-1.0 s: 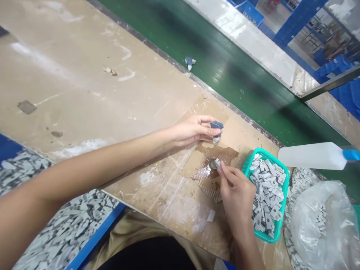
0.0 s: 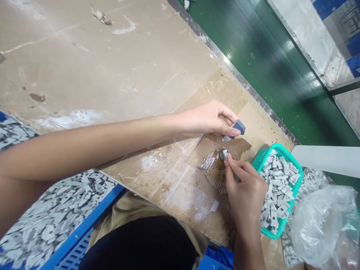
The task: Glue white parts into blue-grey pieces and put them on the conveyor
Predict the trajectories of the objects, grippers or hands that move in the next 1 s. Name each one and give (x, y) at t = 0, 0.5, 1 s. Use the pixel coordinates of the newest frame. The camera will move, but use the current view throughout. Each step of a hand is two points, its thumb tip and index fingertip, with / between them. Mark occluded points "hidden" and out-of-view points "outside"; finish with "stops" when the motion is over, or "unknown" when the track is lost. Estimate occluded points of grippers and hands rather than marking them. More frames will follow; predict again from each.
blue-grey plastic piece: (237, 129) (240, 149) (239, 157)
small white plastic part: (225, 154) (254, 159) (248, 157)
left hand: (241, 136)/(243, 132) (236, 156)/(247, 153) (240, 165)/(248, 161)
right hand: (229, 162)/(225, 155) (256, 171)/(263, 160) (251, 169)/(255, 158)

